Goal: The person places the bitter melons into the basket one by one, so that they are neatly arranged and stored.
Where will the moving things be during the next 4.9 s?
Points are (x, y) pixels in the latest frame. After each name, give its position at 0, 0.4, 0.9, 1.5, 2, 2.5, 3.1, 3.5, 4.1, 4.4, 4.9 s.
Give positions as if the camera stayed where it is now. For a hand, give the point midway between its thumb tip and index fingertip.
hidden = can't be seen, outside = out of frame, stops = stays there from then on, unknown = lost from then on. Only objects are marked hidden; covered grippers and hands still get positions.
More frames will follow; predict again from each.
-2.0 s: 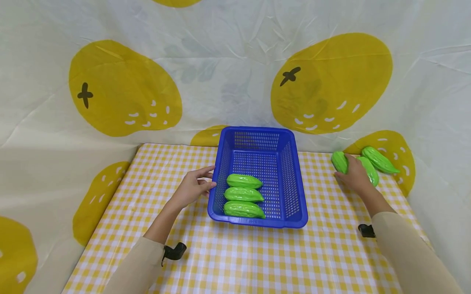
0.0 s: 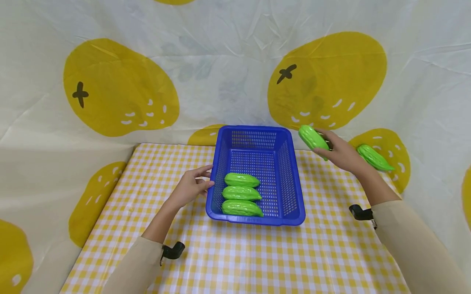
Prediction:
green toy bitter melon: (313, 140) (296, 135) (274, 136) (251, 143) (244, 154) (243, 162) (241, 165) stops
right hand: (320, 138) (301, 133) (279, 135) (257, 142) (250, 152) (249, 160) (248, 165) (248, 165) (248, 166) (247, 166) (248, 161)

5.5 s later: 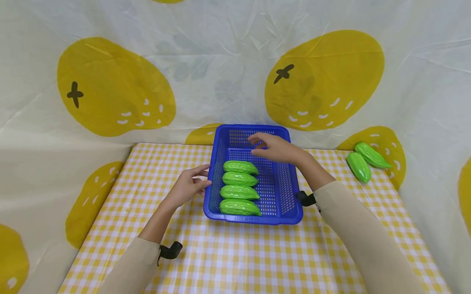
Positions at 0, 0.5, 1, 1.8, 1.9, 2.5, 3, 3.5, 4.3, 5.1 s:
green toy bitter melon: (358, 167) (358, 167) (358, 167) (358, 167) (358, 167) (359, 166) (359, 166) (359, 165) (345, 159) (308, 142)
right hand: (254, 146) (280, 138) (320, 137) (365, 152) (368, 155) (372, 164) (370, 163) (371, 164) (354, 158) (316, 142)

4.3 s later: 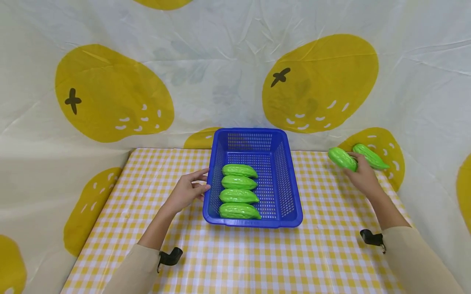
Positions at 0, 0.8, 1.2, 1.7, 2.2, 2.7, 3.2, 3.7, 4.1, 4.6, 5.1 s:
green toy bitter melon: (343, 159) (306, 143) (286, 136) (262, 134) (248, 145) (243, 154) (239, 157) stops
right hand: (352, 158) (314, 143) (294, 136) (270, 135) (256, 143) (250, 153) (248, 157) (245, 156) (244, 156) (243, 154) (250, 144)

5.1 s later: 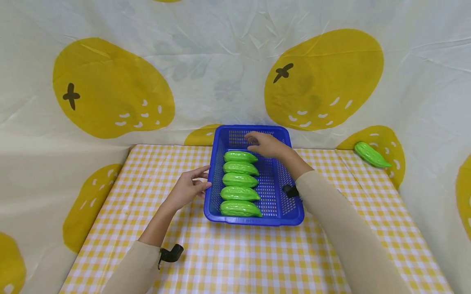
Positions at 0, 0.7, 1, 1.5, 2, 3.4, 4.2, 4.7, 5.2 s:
green toy bitter melon: (372, 155) (372, 155) (372, 155) (372, 155) (370, 152) (363, 155) (363, 156) (355, 152) (332, 145)
right hand: (251, 142) (281, 132) (305, 135) (343, 145) (375, 146) (374, 156) (373, 156) (362, 151) (339, 144)

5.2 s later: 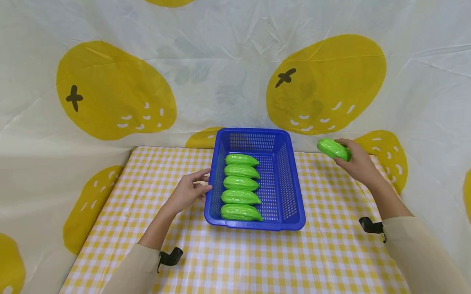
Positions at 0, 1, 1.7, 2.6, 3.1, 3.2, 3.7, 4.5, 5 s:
green toy bitter melon: (334, 149) (284, 133) (255, 136) (243, 146) (241, 148) stops
left hand: (216, 178) (216, 178) (216, 178) (216, 178) (216, 178) (216, 178) (216, 178) (216, 178) (212, 169)
right hand: (341, 148) (292, 132) (263, 136) (253, 145) (252, 146) (251, 146) (250, 146) (254, 140) (266, 126)

